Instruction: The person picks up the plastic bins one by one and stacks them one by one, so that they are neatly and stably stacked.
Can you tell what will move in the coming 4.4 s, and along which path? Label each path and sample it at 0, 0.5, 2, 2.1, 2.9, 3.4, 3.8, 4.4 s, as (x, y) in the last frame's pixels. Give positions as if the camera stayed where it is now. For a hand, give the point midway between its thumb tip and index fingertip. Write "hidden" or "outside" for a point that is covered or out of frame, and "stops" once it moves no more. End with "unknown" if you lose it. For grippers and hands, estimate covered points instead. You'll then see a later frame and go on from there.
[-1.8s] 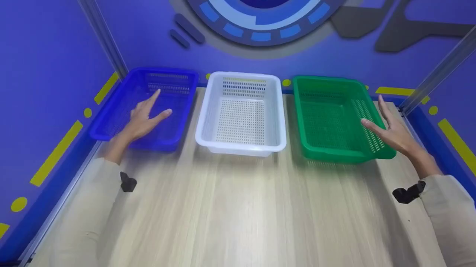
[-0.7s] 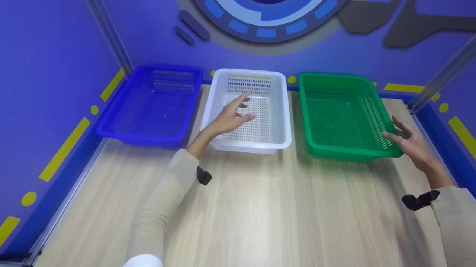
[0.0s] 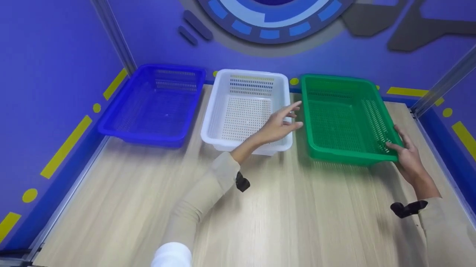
green plastic bin: (347, 119) (348, 119) (356, 104) (356, 104) (351, 95) (345, 91) (334, 88) (315, 88)
left hand: (303, 115) (315, 123) (312, 111) (312, 111) (303, 102) (294, 101) (283, 98) (266, 100)
right hand: (393, 136) (394, 138) (405, 129) (406, 129) (408, 122) (402, 118) (389, 115) (369, 115)

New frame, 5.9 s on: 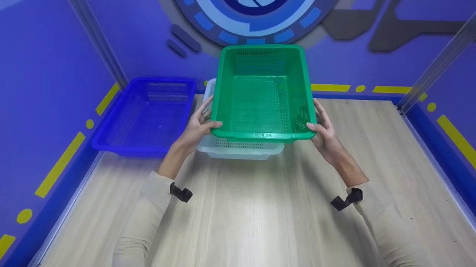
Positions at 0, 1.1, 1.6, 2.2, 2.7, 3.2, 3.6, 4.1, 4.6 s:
green plastic bin: (263, 93) (246, 97) (243, 103) (243, 107) (241, 109) (241, 112) (243, 115) stops
left hand: (220, 112) (204, 112) (202, 115) (203, 117) (204, 119) (205, 124) (208, 130) stops
right hand: (315, 113) (297, 114) (292, 121) (290, 123) (288, 128) (287, 130) (287, 133) stops

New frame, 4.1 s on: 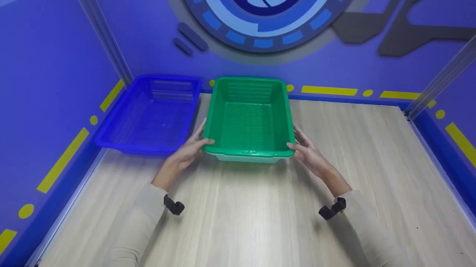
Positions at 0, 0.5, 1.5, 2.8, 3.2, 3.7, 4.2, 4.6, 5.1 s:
left hand: (213, 132) (214, 132) (196, 122) (100, 127) (105, 138) (109, 140) (111, 144) (108, 136) (108, 136)
right hand: (294, 137) (294, 138) (301, 121) (211, 132) (200, 143) (193, 151) (190, 148) (188, 147) (186, 143)

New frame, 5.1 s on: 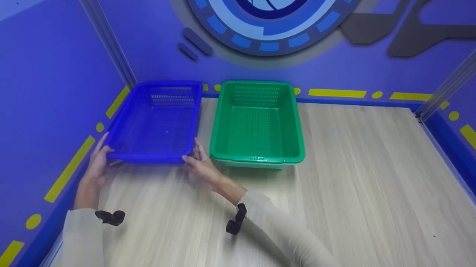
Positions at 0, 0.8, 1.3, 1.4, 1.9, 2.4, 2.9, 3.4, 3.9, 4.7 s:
blue plastic bin: (156, 122) (150, 130) (147, 123) (146, 120) (155, 106) (173, 94) (193, 88) (207, 85) (220, 86) (231, 88)
left hand: (114, 143) (109, 156) (103, 150) (103, 147) (109, 135) (129, 125) (147, 118) (161, 115) (174, 116) (185, 115)
right hand: (193, 150) (192, 149) (189, 143) (190, 140) (201, 125) (223, 114) (243, 110) (259, 110) (270, 112) (282, 114)

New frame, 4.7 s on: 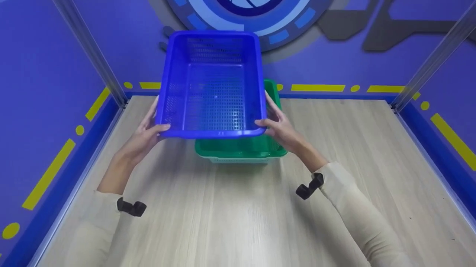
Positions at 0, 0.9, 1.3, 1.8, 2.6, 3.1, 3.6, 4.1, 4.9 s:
blue plastic bin: (213, 85) (228, 89) (233, 92) (235, 92) (239, 101) (244, 105) (244, 108) (242, 115) (242, 116)
left hand: (168, 113) (184, 114) (190, 115) unknown
right hand: (264, 108) (279, 109) (284, 111) (284, 112) (286, 117) (289, 121) (288, 129) (285, 134) (286, 134)

